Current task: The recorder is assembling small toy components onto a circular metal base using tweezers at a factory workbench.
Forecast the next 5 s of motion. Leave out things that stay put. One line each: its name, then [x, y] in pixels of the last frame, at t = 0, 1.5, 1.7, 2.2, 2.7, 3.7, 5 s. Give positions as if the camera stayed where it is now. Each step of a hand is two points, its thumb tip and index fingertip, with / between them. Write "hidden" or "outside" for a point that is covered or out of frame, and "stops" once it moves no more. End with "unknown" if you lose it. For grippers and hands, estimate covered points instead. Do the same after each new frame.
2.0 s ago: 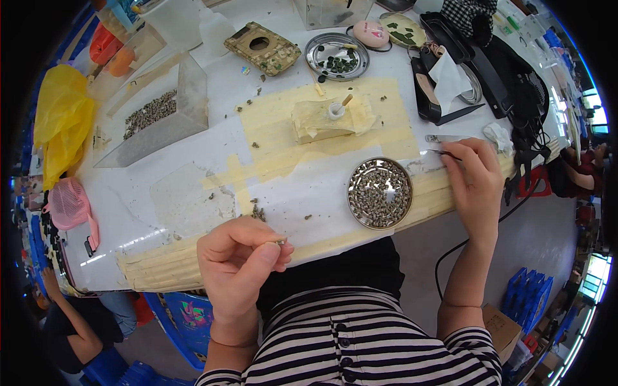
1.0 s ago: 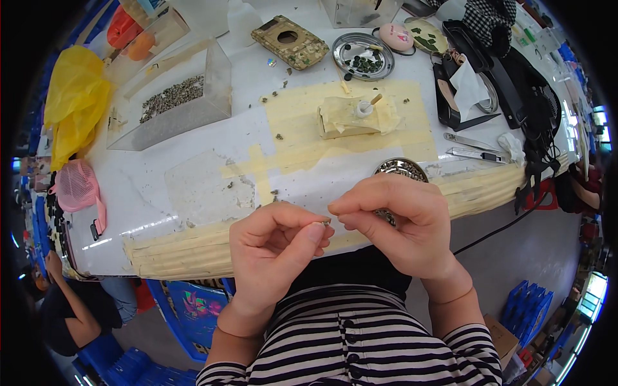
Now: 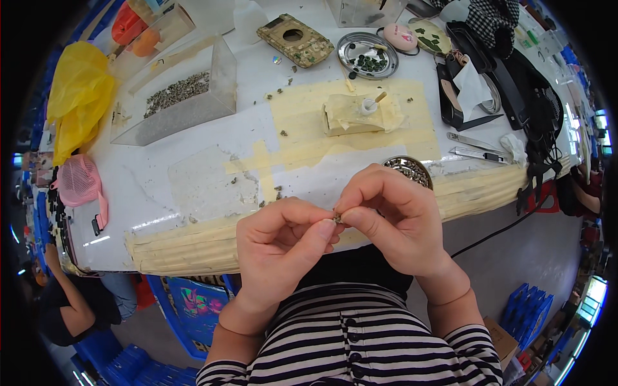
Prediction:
small camouflage toy part: [337, 219] [336, 220] [335, 218] [337, 215] [338, 216] hidden [354, 204]
left hand: [323, 227]/[330, 216] [318, 222]/[323, 224] [319, 221]/[323, 224] [322, 220]/[324, 223] [328, 224]/[327, 223] [330, 225]/[336, 222] [340, 206]/[346, 202]
right hand: [347, 214]/[343, 206] [344, 221]/[343, 207] [344, 218]/[345, 207] [350, 211]/[353, 204] [352, 216]/[351, 207] [353, 223]/[354, 216] [365, 203]/[366, 199]

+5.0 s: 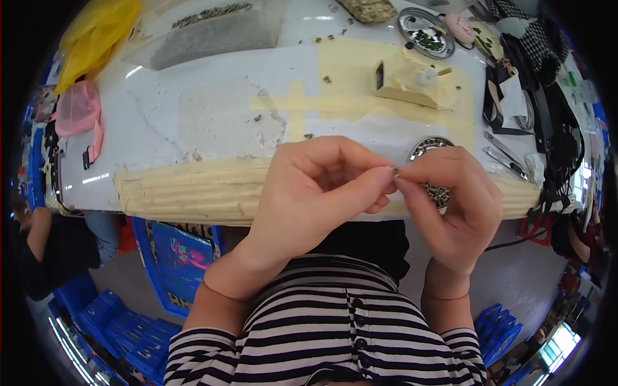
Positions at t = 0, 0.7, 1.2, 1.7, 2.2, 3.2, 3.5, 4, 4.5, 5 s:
small camouflage toy part: [395, 173] hidden hidden hidden [115, 185] [87, 211] [107, 203] hidden hidden hidden
left hand: [381, 171]/[387, 169] [321, 100]/[339, 101] [159, 104]/[193, 87] [115, 164]/[131, 135] [101, 204]/[109, 184] [84, 230]/[85, 215] [98, 215]/[103, 198] [215, 152]/[216, 145] [154, 166]/[141, 150] [253, 215]/[257, 216]
right hand: [404, 176]/[411, 170] [412, 191]/[421, 177] [372, 243]/[378, 228] [348, 257]/[349, 250] [318, 273]/[312, 268] [287, 288]/[275, 285] [298, 293]/[283, 285] [343, 255]/[333, 243] [439, 229]/[442, 232] [504, 176]/[495, 190]

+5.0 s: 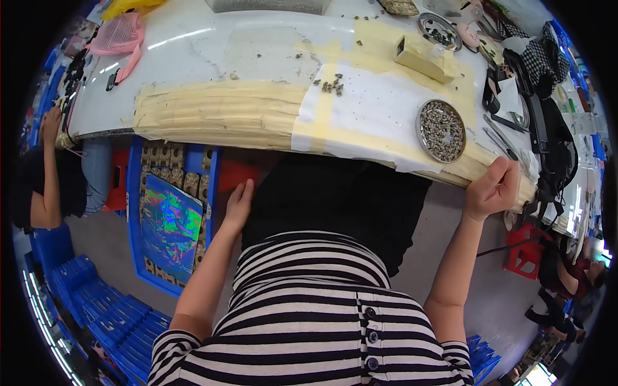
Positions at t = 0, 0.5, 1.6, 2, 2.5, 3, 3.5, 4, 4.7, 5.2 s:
left hand: [252, 183]/[254, 188] [279, 219]/[283, 226] [303, 240]/[305, 238] [301, 240]/[306, 242] stops
right hand: [500, 153]/[492, 170] [463, 184]/[470, 196] [498, 155]/[491, 176] [503, 150]/[495, 170] [503, 148]/[495, 171] [506, 149]/[496, 169] [508, 150]/[497, 169] [505, 151]/[496, 173] stops

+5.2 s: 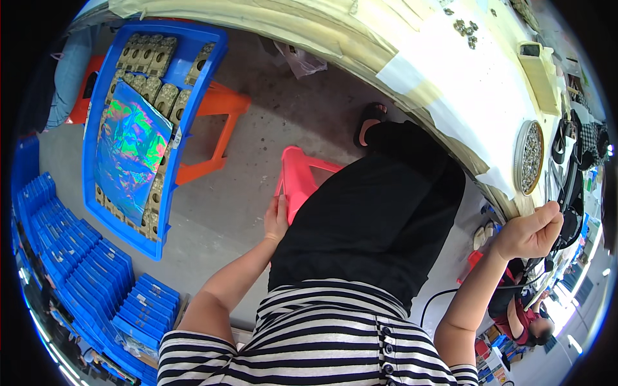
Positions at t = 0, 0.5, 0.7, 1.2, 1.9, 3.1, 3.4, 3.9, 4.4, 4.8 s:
left hand: [281, 197]/[284, 199] [320, 219]/[319, 193] [355, 259]/[375, 239] [405, 236]/[415, 209] [409, 215]/[407, 184] [329, 195]/[316, 194] stops

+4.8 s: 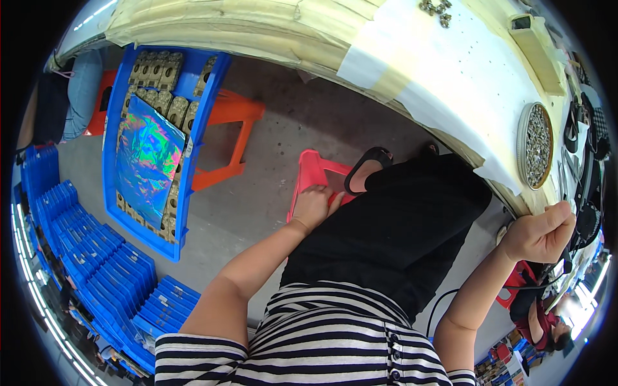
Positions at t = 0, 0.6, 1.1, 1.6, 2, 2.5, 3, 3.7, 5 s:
right hand: [567, 203]/[546, 215] [565, 199]/[547, 212] [568, 201]/[548, 212] [571, 199]/[549, 213] [571, 198]/[550, 210] [571, 198]/[550, 208] [569, 196]/[548, 215] [567, 190]/[546, 205] [555, 166]/[541, 188]

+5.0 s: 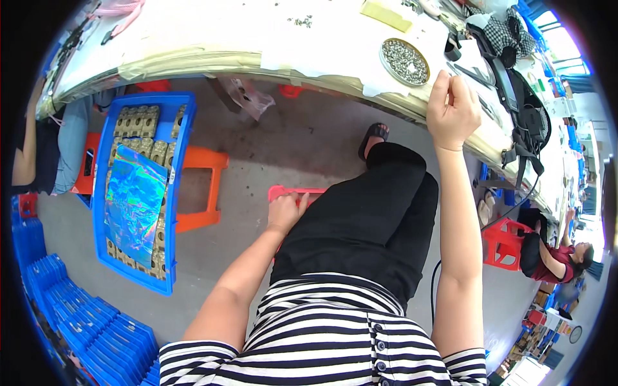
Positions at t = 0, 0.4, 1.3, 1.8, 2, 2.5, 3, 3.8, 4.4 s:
left hand: [306, 196]/[296, 203] [311, 198]/[303, 199] [293, 152]/[289, 149] [276, 122]/[272, 112] [300, 139]/[301, 121] [252, 28]/[250, 21] [249, 33]/[251, 32] [279, 34]/[279, 27] [209, 4]/[209, 1]
right hand: [441, 72]/[444, 96] [443, 80]/[446, 100] [519, 79]/[507, 79] [518, 58]/[501, 77] [509, 59]/[494, 81] [528, 94]/[510, 108] [473, 62]/[475, 68] [421, 42]/[426, 42] [419, 91]/[429, 50]

